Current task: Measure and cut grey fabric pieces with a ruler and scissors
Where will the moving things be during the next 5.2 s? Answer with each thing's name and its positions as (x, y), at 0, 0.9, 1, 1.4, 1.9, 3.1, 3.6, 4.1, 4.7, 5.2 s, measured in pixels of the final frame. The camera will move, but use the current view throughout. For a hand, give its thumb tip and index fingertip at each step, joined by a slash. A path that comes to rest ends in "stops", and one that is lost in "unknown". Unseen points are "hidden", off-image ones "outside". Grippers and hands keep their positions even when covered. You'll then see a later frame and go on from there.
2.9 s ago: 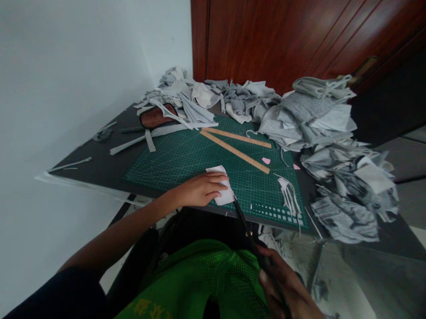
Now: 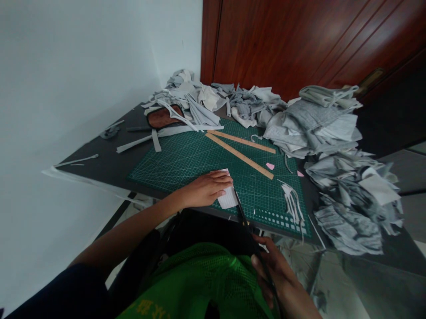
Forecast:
black scissors: (250, 235) (250, 234) (250, 234) (250, 234) (249, 233) (248, 228) (248, 227) (247, 227) (245, 222) (245, 221)
left hand: (225, 193)/(235, 189) (225, 193)/(235, 188) (225, 193)/(234, 188) (225, 194)/(235, 189) (225, 194)/(235, 189) (224, 194)/(233, 182) (222, 195)/(232, 178) stops
right hand: (253, 252)/(251, 237) (253, 253)/(252, 240) (253, 253)/(252, 240) (252, 252)/(251, 241) (253, 253)/(251, 241) (251, 243)/(248, 232) (252, 243)/(249, 231) (248, 244)/(248, 232) (247, 234)/(246, 227) (247, 233)/(245, 224)

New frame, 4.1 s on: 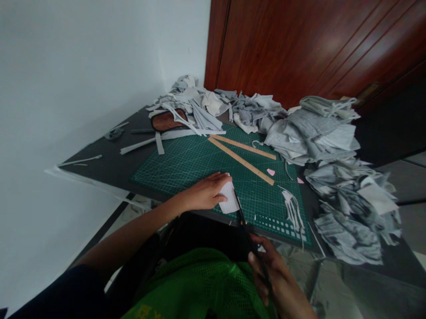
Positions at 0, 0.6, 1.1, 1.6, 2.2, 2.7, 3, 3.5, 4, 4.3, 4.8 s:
black scissors: (248, 232) (247, 227) (246, 226) (245, 226) (244, 221) (245, 220) (244, 219) (244, 220) (244, 219) (242, 215) (242, 214)
left hand: (224, 199)/(234, 183) (223, 199)/(232, 181) (223, 200)/(233, 180) (223, 199)/(233, 179) (224, 200)/(231, 175) (224, 200)/(231, 175) (224, 201)/(232, 176) (225, 201)/(231, 174) stops
right hand: (250, 250)/(249, 238) (249, 240)/(247, 232) (249, 239)/(246, 230) (247, 241)/(246, 231) (245, 229)/(245, 223) (245, 230)/(244, 222) (244, 229)/(243, 222) (246, 231)/(244, 222) (245, 230)/(244, 222) (243, 225)/(243, 219) (243, 224)/(242, 217)

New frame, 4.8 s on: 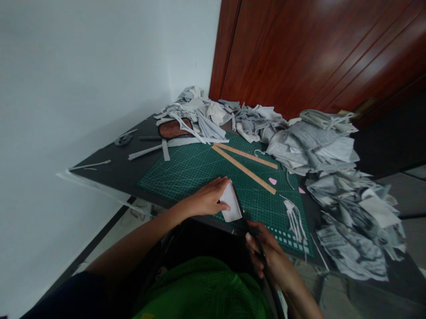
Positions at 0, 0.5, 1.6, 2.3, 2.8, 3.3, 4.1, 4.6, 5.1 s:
small light grey rectangular fabric piece: (229, 201) (228, 202) (229, 202) (229, 201) (230, 197) (236, 188) (237, 162) (243, 166) (249, 165)
black scissors: (246, 222) (245, 222) (244, 219) (292, 237) (268, 243) (297, 226) (283, 169) (289, 165) (289, 165)
left hand: (228, 210)/(233, 181) (228, 209)/(231, 179) (229, 210)/(232, 182) (229, 215)/(231, 210) (229, 204)/(232, 206) (237, 188)/(237, 183) (241, 154)/(234, 157) (246, 160)/(240, 163) (254, 169)/(250, 165)
right hand: (246, 233)/(245, 226) (246, 234)/(246, 227) (245, 229)/(244, 222) (285, 245)/(288, 238) (279, 260)/(271, 254) (298, 239)/(297, 230) (286, 176)/(278, 170) (254, 174)/(248, 161) (253, 166)/(252, 173)

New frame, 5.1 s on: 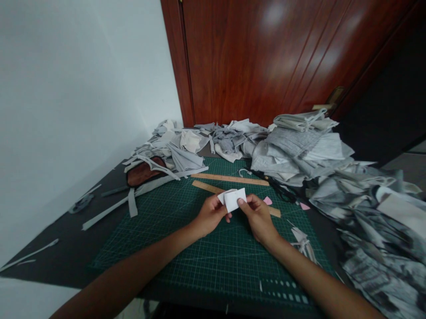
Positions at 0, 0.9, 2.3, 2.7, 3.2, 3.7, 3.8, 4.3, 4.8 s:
small light grey rectangular fabric piece: (234, 199) (233, 210) (232, 199) (232, 198) (230, 210) (233, 208) (234, 209) (232, 210) (232, 215)
left hand: (238, 206)/(236, 197) (237, 205)/(236, 205) (226, 205)/(232, 209) (231, 215)/(236, 218) (234, 203)/(232, 205) (235, 205)/(230, 212) (238, 211)/(234, 212) (231, 202)/(226, 205) (237, 208)/(234, 207)
right hand: (238, 200)/(240, 208) (236, 204)/(237, 207) (242, 204)/(240, 202) (236, 207)/(241, 195) (233, 211)/(238, 194) (236, 205)/(238, 205) (237, 206)/(237, 207) (234, 207)/(237, 208) (234, 207)/(240, 203)

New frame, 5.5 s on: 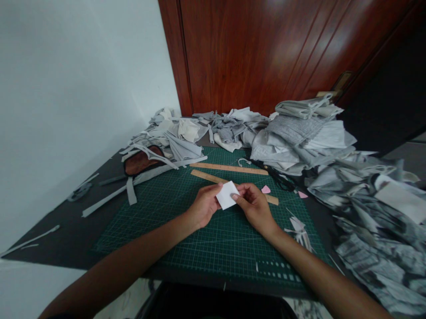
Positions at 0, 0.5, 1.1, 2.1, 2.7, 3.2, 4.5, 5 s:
small light grey rectangular fabric piece: (228, 195) (228, 188) (232, 199) (228, 191) (231, 187) (230, 190) (210, 172) (210, 173)
left hand: (223, 182)/(229, 187) (220, 184)/(228, 181) (227, 189)/(228, 181) (219, 178)/(218, 184) (218, 177)/(220, 183) (232, 192)/(229, 202) (221, 180)/(218, 179) (220, 181)/(217, 180)
right hand: (232, 194)/(237, 191) (238, 190)/(241, 189) (242, 189)/(233, 189) (235, 192)/(241, 181) (244, 183)/(253, 177) (243, 185)/(250, 181) (274, 183)/(270, 179) (287, 189)/(277, 173)

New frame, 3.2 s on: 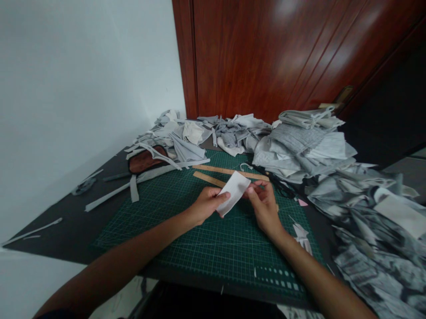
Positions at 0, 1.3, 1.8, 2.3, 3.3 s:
small light grey rectangular fabric piece: (232, 193) (213, 175) (213, 175) (211, 174) (210, 221)
black scissors: (281, 185) (273, 181) (278, 186) (276, 187) (237, 209)
left hand: (234, 195)/(230, 205) (224, 183)/(221, 181) (224, 183)/(220, 182) (222, 183)/(211, 174) (213, 257)/(219, 244)
right hand: (246, 189)/(253, 186) (275, 189)/(271, 185) (288, 196)/(279, 179) (271, 186)/(277, 184) (242, 220)/(234, 208)

